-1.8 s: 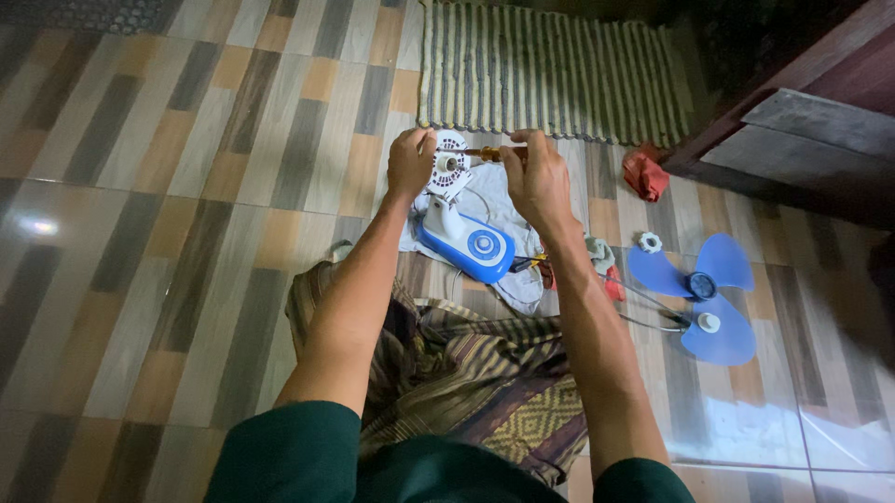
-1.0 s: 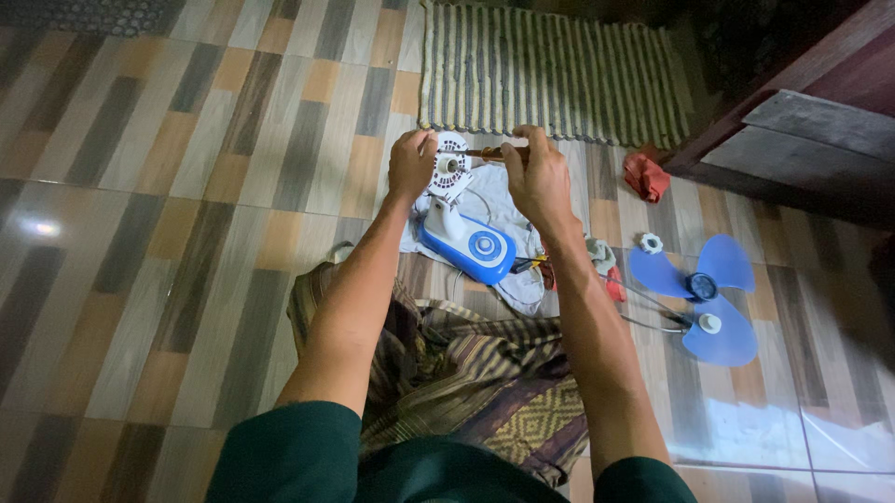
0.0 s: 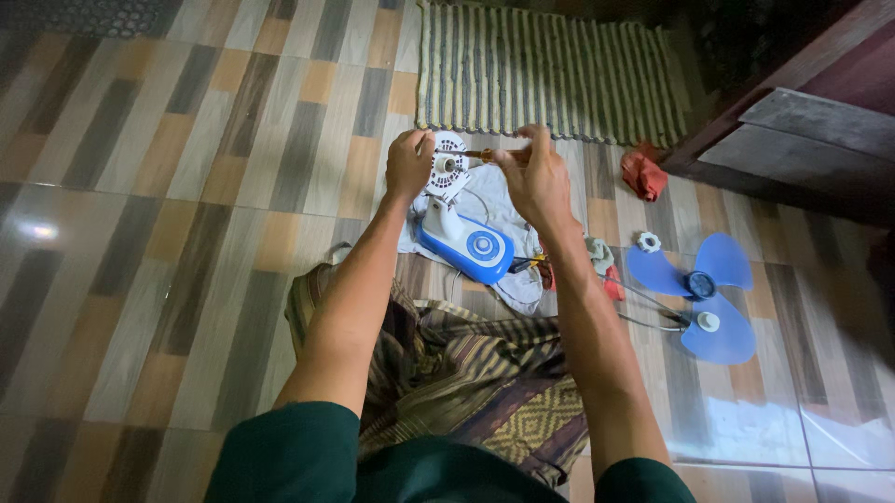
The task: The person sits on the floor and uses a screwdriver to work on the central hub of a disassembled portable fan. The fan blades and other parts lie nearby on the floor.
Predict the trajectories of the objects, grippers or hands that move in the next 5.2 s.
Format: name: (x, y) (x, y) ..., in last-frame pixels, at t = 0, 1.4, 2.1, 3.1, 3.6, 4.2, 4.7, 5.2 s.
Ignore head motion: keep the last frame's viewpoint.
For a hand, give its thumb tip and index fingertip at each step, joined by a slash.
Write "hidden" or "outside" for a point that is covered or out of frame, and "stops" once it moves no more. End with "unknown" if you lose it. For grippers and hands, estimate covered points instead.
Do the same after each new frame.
amber-handled screwdriver: (488, 155) (488, 155) (488, 157) (514, 177) (507, 178) stops
left hand: (429, 134)/(430, 133) (430, 135)/(429, 135) (430, 134)/(429, 137) (444, 148)/(430, 121) stops
right hand: (501, 155)/(524, 134) (503, 144)/(521, 131) (498, 155)/(513, 153) (533, 176)/(541, 172) (524, 177)/(531, 172) (523, 186)/(526, 173) (523, 167)/(536, 166) (524, 170)/(528, 152)

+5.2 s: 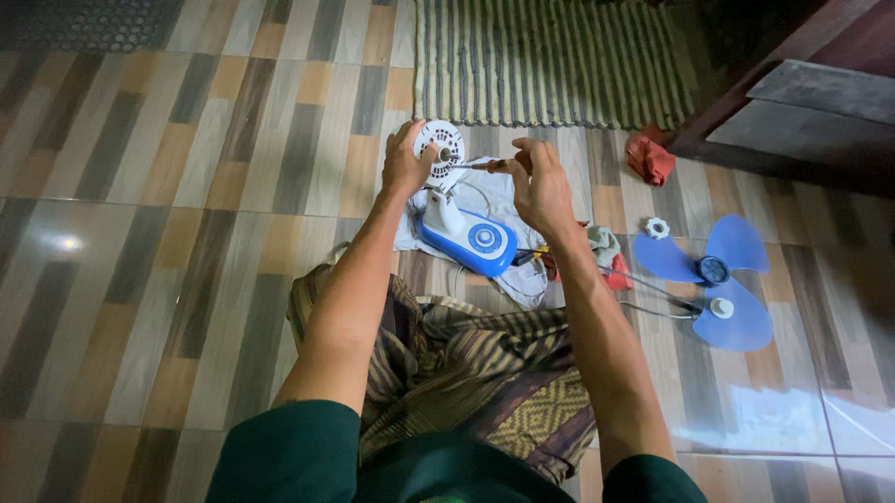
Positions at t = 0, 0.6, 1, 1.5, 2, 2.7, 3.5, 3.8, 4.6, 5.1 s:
right hand: (514, 163)/(518, 145) (515, 175)/(521, 152) (513, 157)/(531, 155) (515, 170)/(525, 158) (517, 181)/(523, 154) (503, 169)/(528, 146) stops

